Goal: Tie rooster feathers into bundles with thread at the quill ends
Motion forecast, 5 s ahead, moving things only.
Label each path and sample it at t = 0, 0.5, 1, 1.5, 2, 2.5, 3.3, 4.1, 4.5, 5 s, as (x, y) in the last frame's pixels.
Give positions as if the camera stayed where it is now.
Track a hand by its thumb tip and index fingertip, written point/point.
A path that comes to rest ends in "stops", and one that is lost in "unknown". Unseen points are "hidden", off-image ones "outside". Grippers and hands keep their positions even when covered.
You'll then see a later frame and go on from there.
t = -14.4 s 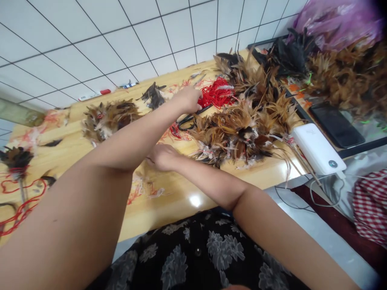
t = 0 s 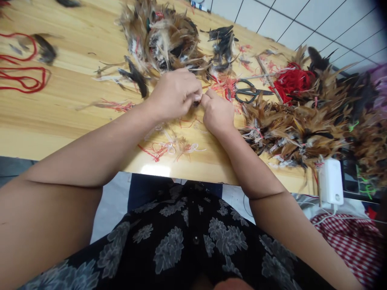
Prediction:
small bunch of brown rooster feathers: (197, 80) (200, 76) (206, 71) (207, 79) (204, 80) (204, 76) (203, 80) (200, 95) (194, 102) (195, 107)
short piece of thin red thread: hidden (203, 98) (206, 100) (202, 96) (201, 96) (203, 94) (202, 98) (200, 90) (195, 99) (199, 100)
left hand: (196, 97)/(192, 101) (204, 87)/(211, 101) (210, 98)/(197, 103) (207, 95)/(199, 92) (203, 101)/(202, 94) (207, 95)/(196, 87) (199, 97)/(199, 95) (201, 93)/(192, 87) (196, 102)/(190, 96) (196, 109)/(196, 100)
right hand: (201, 103)/(198, 108) (195, 93)/(209, 102) (194, 91)/(204, 98) (194, 98)/(202, 102) (192, 98)/(199, 102) (199, 94)/(203, 100) (197, 99)/(206, 102) (193, 92)/(202, 99) (191, 102)/(198, 101) (194, 105)/(195, 108)

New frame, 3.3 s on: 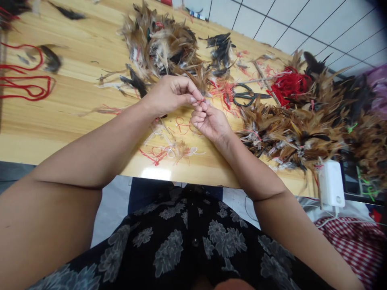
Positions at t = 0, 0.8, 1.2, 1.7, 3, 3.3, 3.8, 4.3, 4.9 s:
small bunch of brown rooster feathers: (201, 85) (198, 99) (193, 106) (194, 111) (195, 110) (197, 113) (194, 113) (199, 110) (200, 110)
left hand: (198, 102)/(197, 100) (199, 98)/(191, 92) (195, 106)/(189, 100) (195, 113)/(195, 104) (192, 105)/(194, 102) (197, 110)/(196, 107) (199, 106)/(193, 104) (198, 107)/(194, 100) (197, 105)/(197, 101)
right hand: (196, 103)/(205, 106) (191, 97)/(200, 103) (190, 106)/(197, 105) (194, 109)/(194, 112) (193, 104)/(194, 106) (197, 104)/(196, 105) (191, 108)/(194, 108) (192, 101)/(194, 103) (192, 103)/(196, 107)

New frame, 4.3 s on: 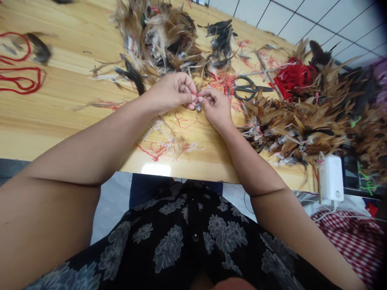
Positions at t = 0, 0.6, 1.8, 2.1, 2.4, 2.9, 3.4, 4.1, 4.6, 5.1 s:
small bunch of brown rooster feathers: (198, 105) (200, 104) (200, 102) (198, 100) (195, 98) (194, 98) (195, 102) (199, 96) (198, 106) (197, 106)
left hand: (198, 101)/(194, 93) (197, 98)/(197, 94) (201, 96)/(198, 90) (203, 95)/(198, 92) (202, 93)/(196, 91) (209, 93)/(197, 92) (207, 96)/(195, 92) (207, 89)/(186, 87) (208, 95)/(192, 93) (205, 96)/(192, 92)
right hand: (191, 95)/(194, 97) (191, 96)/(196, 101) (195, 94)/(195, 99) (194, 93)/(194, 100) (192, 90)/(196, 97) (188, 93)/(193, 93) (195, 95)/(195, 100) (199, 96)/(202, 103) (194, 100)/(200, 105) (188, 105)/(195, 107)

